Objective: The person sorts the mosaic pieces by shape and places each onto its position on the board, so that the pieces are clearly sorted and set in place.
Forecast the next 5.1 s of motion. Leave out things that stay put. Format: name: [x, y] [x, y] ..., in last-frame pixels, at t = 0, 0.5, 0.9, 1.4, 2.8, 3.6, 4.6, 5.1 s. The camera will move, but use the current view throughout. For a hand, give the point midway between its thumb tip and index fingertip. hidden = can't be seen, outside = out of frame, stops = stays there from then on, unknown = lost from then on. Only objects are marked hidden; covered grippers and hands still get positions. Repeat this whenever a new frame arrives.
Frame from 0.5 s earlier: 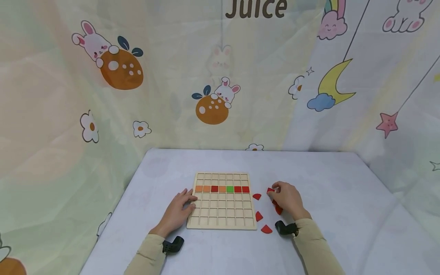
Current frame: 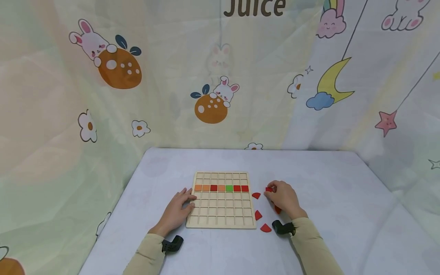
red quarter-circle mosaic piece: [269, 189] [268, 190] [267, 190] [267, 190] [252, 189] [246, 194] stops
right hand: [269, 192] [269, 193] [273, 191] [268, 193] [253, 192] [248, 196] [252, 192] [260, 194]

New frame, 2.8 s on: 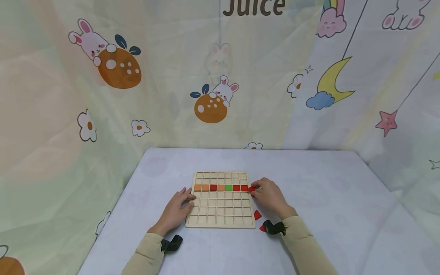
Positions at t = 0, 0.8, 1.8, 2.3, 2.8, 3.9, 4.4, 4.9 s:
red quarter-circle mosaic piece: [252, 189] [246, 194] stops
red quarter-circle mosaic piece: [255, 195] [255, 195] [255, 195] [255, 195] [256, 194] [248, 187] [243, 188] [239, 192]
right hand: [253, 192] [248, 196] [251, 192] [260, 194] [258, 197] [250, 189] [242, 191] [239, 194]

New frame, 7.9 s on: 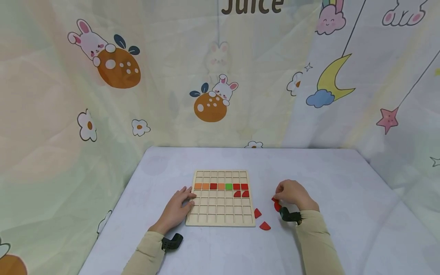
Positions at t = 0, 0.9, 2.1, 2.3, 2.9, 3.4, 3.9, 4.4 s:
red quarter-circle mosaic piece: [275, 199] [267, 192] [259, 192] [258, 191] [248, 186] [240, 189] [232, 191] [230, 192]
right hand: [279, 199] [271, 196] [262, 195] [261, 193] [251, 190] [241, 191] [233, 192] [231, 193]

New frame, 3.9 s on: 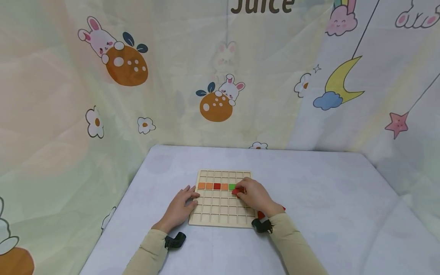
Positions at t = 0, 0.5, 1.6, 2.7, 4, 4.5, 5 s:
right hand: [237, 192] [235, 194] [235, 195] [258, 203] [265, 217] [263, 218] [267, 216]

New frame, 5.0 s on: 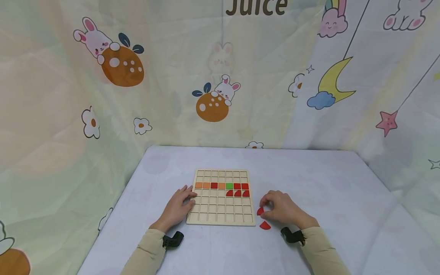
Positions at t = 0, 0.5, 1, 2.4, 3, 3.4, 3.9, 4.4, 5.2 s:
red quarter-circle mosaic piece: [260, 211] [260, 210] [259, 202] [233, 188] [226, 187] [224, 190] stops
right hand: [264, 214] [264, 212] [261, 204] [235, 190] [227, 189] [224, 192] stops

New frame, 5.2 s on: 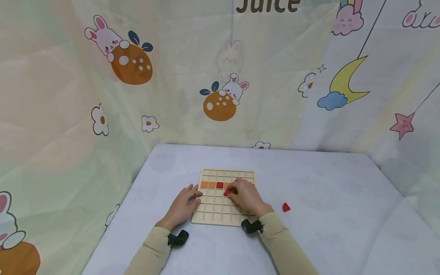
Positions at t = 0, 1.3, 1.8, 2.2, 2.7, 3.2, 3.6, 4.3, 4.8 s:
red quarter-circle mosaic piece: [286, 207] hidden hidden hidden hidden [287, 208] [287, 208] [284, 205] [276, 201]
right hand: [228, 194] [252, 191] [269, 197] [275, 201] [281, 206] [286, 211] [290, 211] [286, 208] [278, 204]

